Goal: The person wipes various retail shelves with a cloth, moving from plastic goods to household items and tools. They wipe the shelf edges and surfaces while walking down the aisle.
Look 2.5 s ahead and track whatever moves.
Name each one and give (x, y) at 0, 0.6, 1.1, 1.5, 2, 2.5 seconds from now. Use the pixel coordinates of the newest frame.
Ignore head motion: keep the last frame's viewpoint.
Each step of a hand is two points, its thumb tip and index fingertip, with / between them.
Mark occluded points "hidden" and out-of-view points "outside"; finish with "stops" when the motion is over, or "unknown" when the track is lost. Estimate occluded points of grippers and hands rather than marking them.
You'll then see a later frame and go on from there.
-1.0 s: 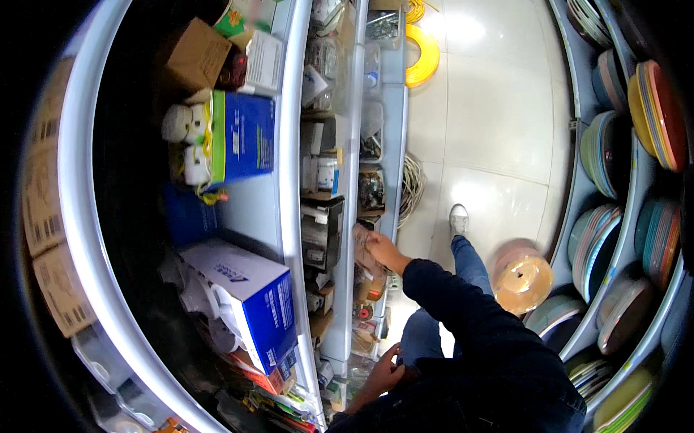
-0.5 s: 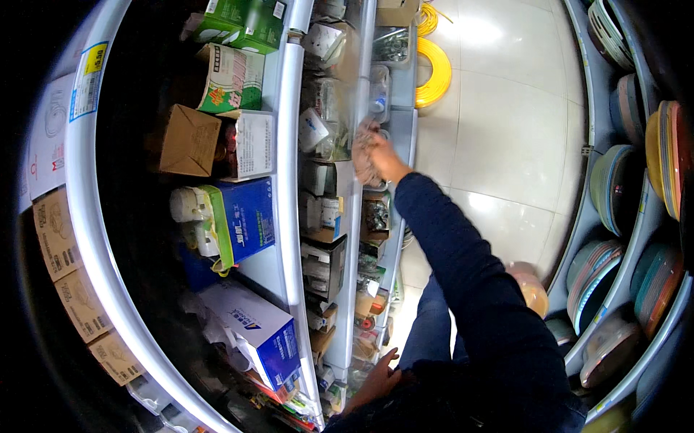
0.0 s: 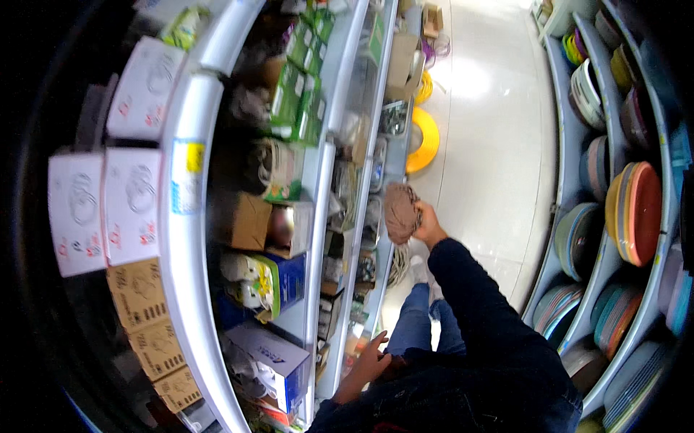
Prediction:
brown cleaning cloth: (400, 212) (507, 137) (451, 52) (390, 5) (386, 41) (424, 23)
left hand: (391, 356)/(385, 332) (471, 213)/(463, 185) (460, 109)/(444, 99) (483, 104)/(458, 102) (513, 95)/(491, 100) (505, 83)/(479, 83)
right hand: (411, 204)/(396, 201) (506, 123)/(496, 127) (443, 48)/(437, 46) (393, 10)/(386, 7) (389, 46)/(381, 44) (421, 14)/(419, 17)

